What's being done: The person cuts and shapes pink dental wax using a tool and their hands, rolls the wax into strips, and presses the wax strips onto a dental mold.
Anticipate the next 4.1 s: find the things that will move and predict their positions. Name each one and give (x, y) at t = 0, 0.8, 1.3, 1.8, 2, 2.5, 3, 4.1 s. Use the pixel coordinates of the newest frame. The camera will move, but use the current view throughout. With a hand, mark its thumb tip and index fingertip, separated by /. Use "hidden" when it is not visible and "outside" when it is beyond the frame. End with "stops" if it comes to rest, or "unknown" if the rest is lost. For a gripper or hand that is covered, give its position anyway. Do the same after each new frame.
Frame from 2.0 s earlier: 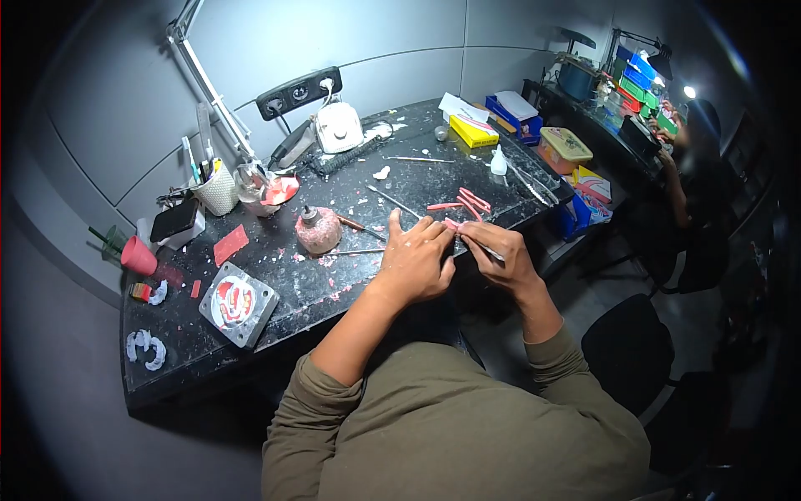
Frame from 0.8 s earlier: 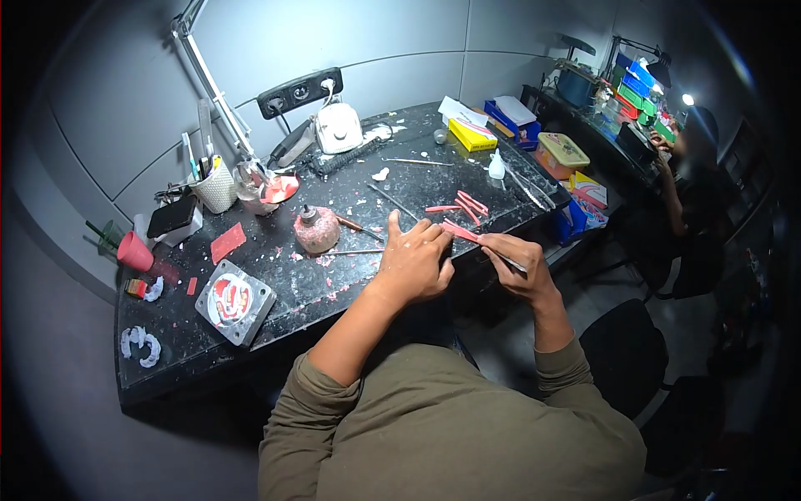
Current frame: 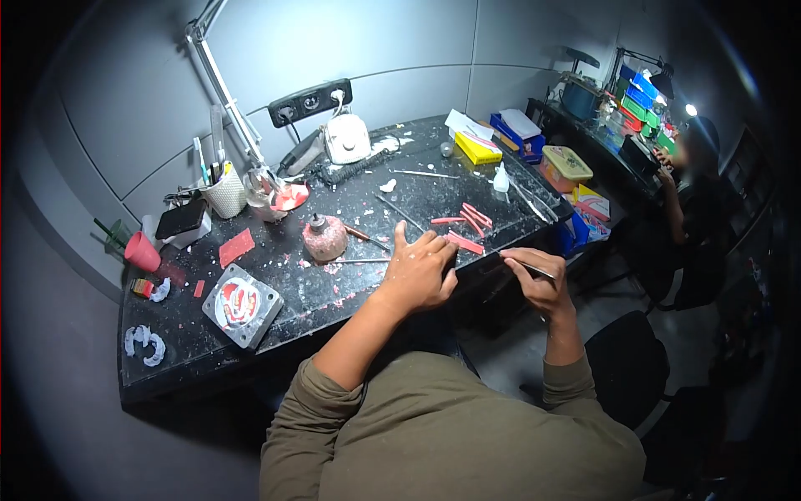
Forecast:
metal wax knife: (528, 266) (496, 234) (450, 213) (464, 214) (484, 214) (520, 214) stops
thin pink wax strip: (467, 240) (467, 240) (450, 234) (431, 228) (421, 227) (451, 243) hidden (498, 294)
left hand: (451, 273)/(453, 245) (451, 274)/(454, 243) (450, 273)/(453, 242) (434, 229)/(430, 221) (413, 218)/(416, 219) (441, 241)/(450, 237) (328, 267)/(360, 177) (457, 461)/(483, 279)
right hand: (513, 260)/(508, 254) (486, 237)/(491, 239) (456, 217)/(456, 215) (440, 230)/(441, 238) (446, 213)/(448, 217) (482, 194)/(472, 159) (421, 300)/(389, 215) (593, 263)/(515, 153)

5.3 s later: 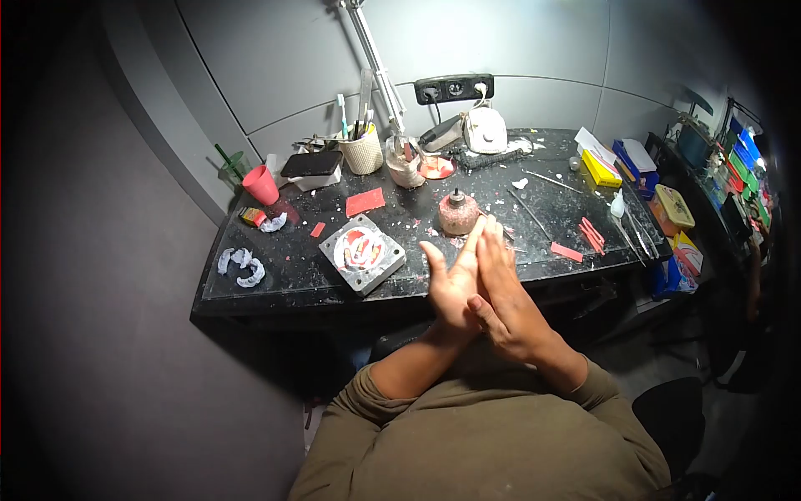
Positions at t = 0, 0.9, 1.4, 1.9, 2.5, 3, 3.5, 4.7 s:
metal wax knife: (630, 242) (630, 242) (630, 242) (630, 242) (630, 242) (630, 242) (634, 241) (405, 262)
thin pink wax strip: hidden (505, 277) (517, 282) (516, 284) (515, 286) (458, 251) (310, 240) (339, 240)
left hand: (416, 244)/(486, 216) (503, 269)/(493, 281) (507, 275)/(501, 280) (503, 292)/(508, 286) (502, 290)/(504, 287) (430, 265)/(441, 259) (300, 247)/(313, 254) (324, 245)/(327, 247)
right hand: (469, 298)/(482, 239) (510, 283)/(509, 274) (520, 284)/(517, 275) (527, 291)/(517, 281) (529, 294)/(518, 282) (568, 257)/(571, 244) (642, 255)/(644, 255) (384, 269)/(383, 267)

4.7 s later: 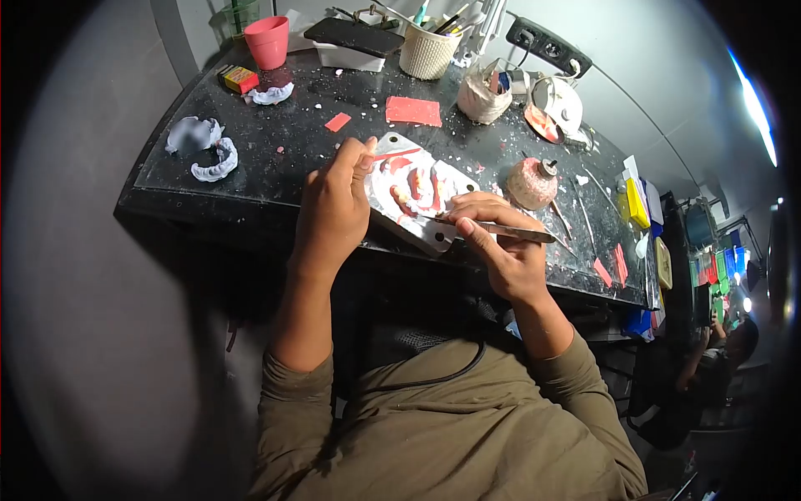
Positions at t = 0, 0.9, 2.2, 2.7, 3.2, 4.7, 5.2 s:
metal wax knife: (491, 228) (483, 238) (491, 218) (482, 225) (490, 225) (525, 220) (508, 218)
thin pink wax strip: (396, 154) (395, 154) (396, 155) (395, 154) (395, 154) (395, 156) (425, 157)
left hand: (370, 153)/(367, 157) (370, 155)/(365, 161) (368, 155)/(366, 163) (368, 155)/(365, 164) (370, 154)/(364, 165) (368, 156)/(365, 166) (404, 138)/(391, 150)
right hand: (460, 226)/(455, 222) (448, 229)/(446, 221) (464, 213)/(451, 212) (454, 220)/(446, 220) (455, 224)/(449, 213) (514, 210)/(496, 207) (461, 220)/(466, 205)

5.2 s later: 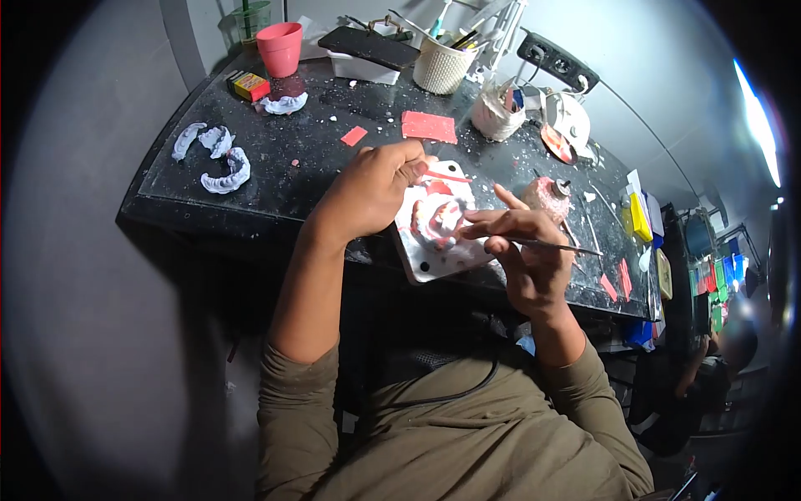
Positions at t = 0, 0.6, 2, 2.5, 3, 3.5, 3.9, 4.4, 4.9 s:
metal wax knife: (532, 243) (334, 216) (395, 251) (424, 263) (399, 266) (408, 268) (415, 268) (409, 253) (665, 268)
left hand: (425, 157)/(410, 167) (419, 175)/(412, 172) (423, 170)/(406, 179) (420, 168)/(406, 179) (421, 170)/(403, 179) (421, 170)/(404, 181) (421, 168)/(404, 181) (421, 168)/(405, 177) (418, 216)/(420, 211)
right hand: (486, 244)/(491, 228) (457, 247)/(452, 241) (449, 259)/(445, 245) (438, 254)/(426, 238) (450, 261)/(440, 243) (447, 259)/(439, 246) (449, 261)/(440, 246) (501, 218)/(489, 212) (629, 263)/(608, 248)

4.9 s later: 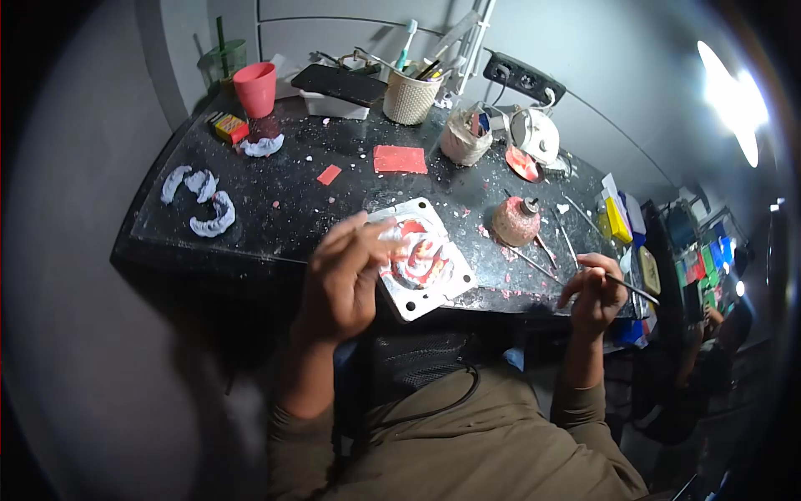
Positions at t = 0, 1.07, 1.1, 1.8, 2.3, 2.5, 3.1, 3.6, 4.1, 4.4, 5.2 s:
metal wax knife: (616, 279) (602, 295) (606, 291) (628, 291) (648, 297) (648, 297) (648, 297) (648, 297) (648, 297) (648, 297) (629, 293)
thin pink wax strip: hidden (422, 226) (422, 226) (443, 242) (468, 282) (494, 321) (486, 324) (486, 278) (449, 259) (453, 255) (523, 306)
square metal flask with dental mold: (418, 257) (424, 260) (423, 260) (432, 259) (449, 247) (441, 250) (438, 248) (431, 246) (425, 245) (432, 245) (438, 243)
left hand: (386, 253)/(391, 245) (396, 223)/(398, 218) (396, 221)/(398, 217) (417, 244)/(411, 253) (444, 268)/(431, 274) (471, 307)/(462, 310) (461, 312)/(445, 312) (451, 318)/(427, 235) (432, 294)/(425, 198) (444, 290)/(436, 207) (511, 303)/(521, 300)
right hand: (600, 271)/(579, 259) (554, 283)/(545, 285) (561, 282)/(551, 287) (610, 286)/(613, 304) (613, 286)/(613, 290) (536, 337)/(547, 302) (507, 332)/(514, 323) (502, 289)/(505, 287) (468, 267)/(467, 270) (473, 267)/(474, 269) (614, 297)/(621, 297)

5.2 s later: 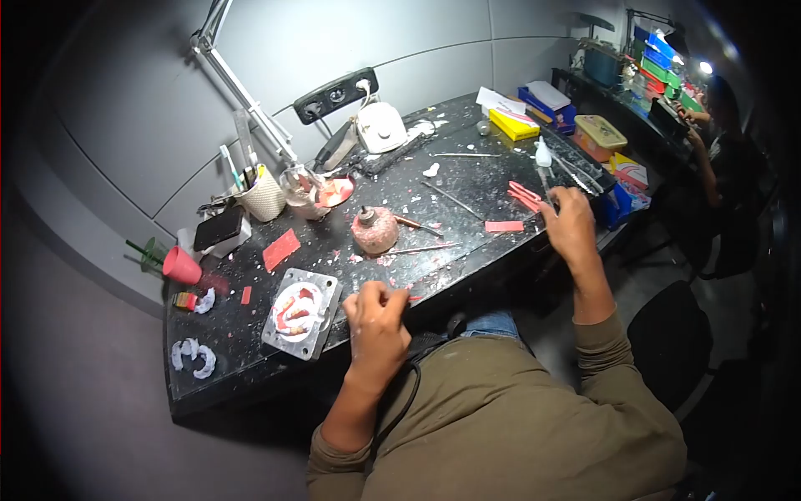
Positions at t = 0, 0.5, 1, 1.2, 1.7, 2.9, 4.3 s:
metal wax knife: (548, 190) (557, 190) (545, 182) (505, 189) (432, 271) (284, 367) (347, 338)
thin pink wax strip: (411, 298) (402, 303) (279, 371) (308, 353) (301, 352) (295, 357) (294, 361)
left hand: (396, 304)/(404, 295) (393, 308)/(393, 305) (278, 371)/(279, 372) (303, 354)/(302, 354) (295, 356)/(297, 354) (291, 363)/(286, 358) (288, 361)/(283, 360)
right hand: (542, 203)/(552, 196) (569, 206)/(570, 206) (542, 200)/(542, 205) (501, 217)/(507, 224) (431, 289)/(431, 283) (312, 360)/(300, 354) (354, 326)/(352, 303)

